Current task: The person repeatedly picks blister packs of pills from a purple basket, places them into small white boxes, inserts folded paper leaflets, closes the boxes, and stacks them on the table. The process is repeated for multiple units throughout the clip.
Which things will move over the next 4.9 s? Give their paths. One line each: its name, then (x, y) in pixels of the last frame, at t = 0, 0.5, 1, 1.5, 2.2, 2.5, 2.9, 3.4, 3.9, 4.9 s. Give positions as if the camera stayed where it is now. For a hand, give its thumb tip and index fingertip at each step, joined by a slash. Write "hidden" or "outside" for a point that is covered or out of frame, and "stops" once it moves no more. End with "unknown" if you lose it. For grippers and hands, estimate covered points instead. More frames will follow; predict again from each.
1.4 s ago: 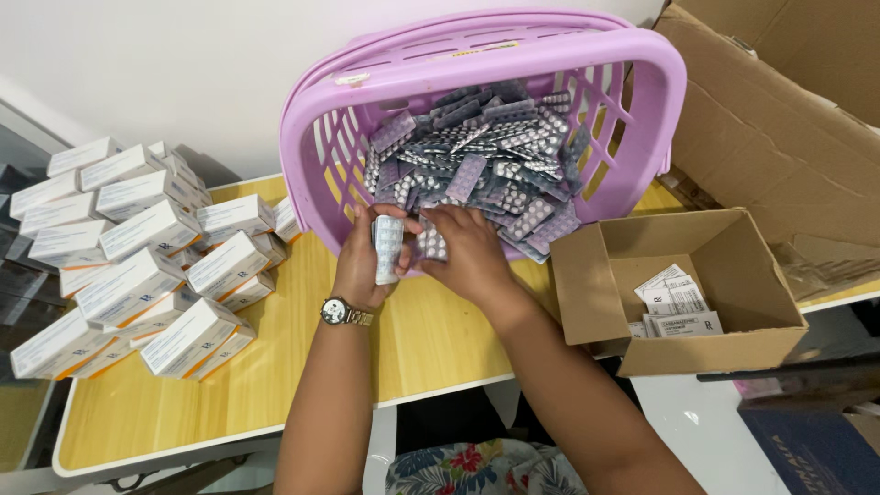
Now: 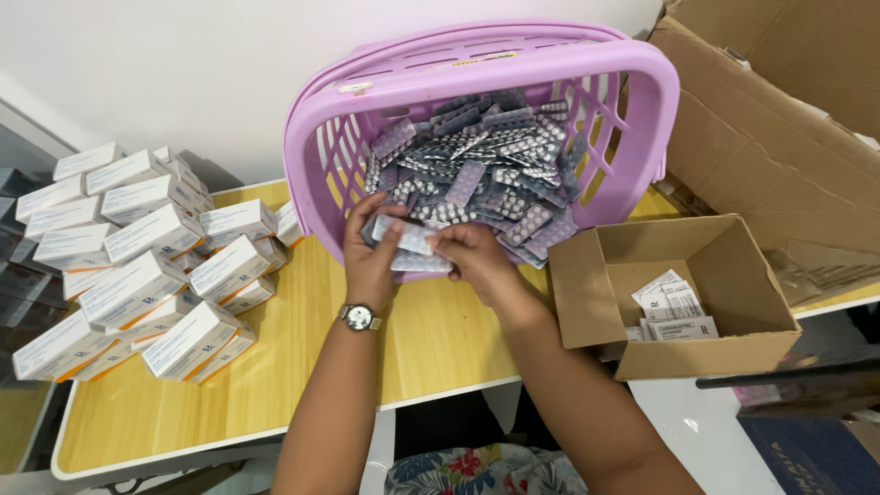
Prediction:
stack of blister packs: (406, 253) (379, 248) (390, 245) (390, 243) (409, 246) (402, 244) stops
silver blister pack: (408, 237) (434, 216) (401, 228) hidden hidden hidden hidden hidden hidden hidden
silver blister pack: hidden hidden (440, 232) (440, 224) (411, 237) hidden hidden hidden hidden hidden
purple-tinted blister pack: (466, 183) (466, 183) (466, 183) (466, 183) (466, 183) (451, 195) (428, 214) (398, 238) (401, 237) hidden
left hand: (401, 225)/(384, 198) (363, 208)/(370, 209) (395, 224)/(387, 197) (389, 216)/(387, 202) (415, 229)/(409, 210) (411, 225)/(402, 205) (381, 212)/(396, 206) (365, 215)/(395, 209) (390, 217)/(382, 194) (399, 221)/(386, 207)
right hand: (433, 241)/(432, 245) (457, 217)/(460, 204) (455, 221)/(452, 204) (448, 230)/(445, 218) (446, 216)/(443, 197) (450, 207)/(452, 176) (430, 217)/(433, 184) (407, 241)/(391, 230) (449, 205)/(440, 198) (460, 201)/(454, 185)

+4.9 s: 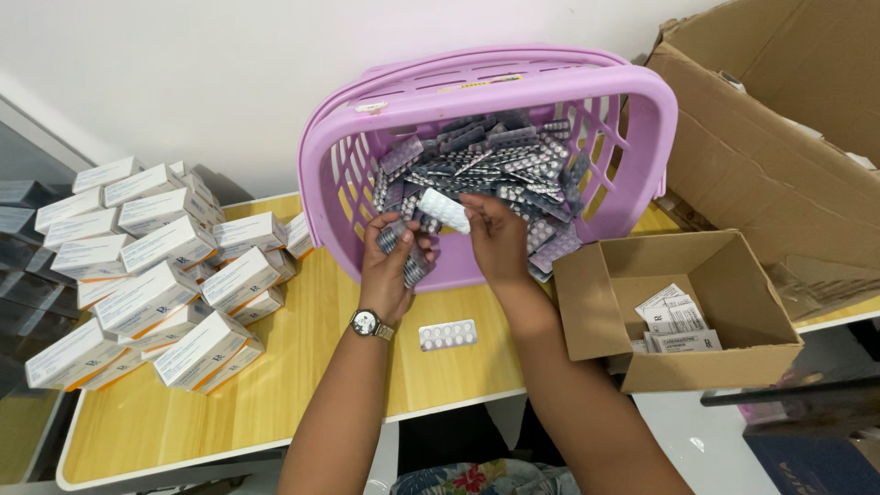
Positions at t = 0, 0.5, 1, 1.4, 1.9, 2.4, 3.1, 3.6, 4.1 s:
stack of blister packs: (404, 254) (403, 249) (401, 249) (398, 250) (409, 254) (403, 253) (408, 267) (428, 310) (392, 256)
silver blister pack: (444, 209) (415, 240) hidden hidden hidden hidden hidden hidden hidden
blister pack of white pills: (447, 334) (447, 334) (442, 331) (451, 283) (450, 252) (443, 227) hidden hidden hidden
left hand: (409, 231)/(396, 217) (409, 231)/(394, 207) (405, 232)/(394, 206) (402, 230)/(392, 206) (415, 236)/(410, 211) (403, 230)/(403, 207) (426, 260)/(422, 230) (447, 326)/(457, 296) (393, 243)/(391, 210)
right hand: (468, 212)/(462, 197) (432, 243)/(429, 231) (450, 351)/(442, 319) (466, 284)/(460, 280) (463, 253)/(457, 238) (457, 232)/(455, 222) (459, 191)/(458, 181) (396, 223)/(394, 212) (431, 273)/(434, 273)

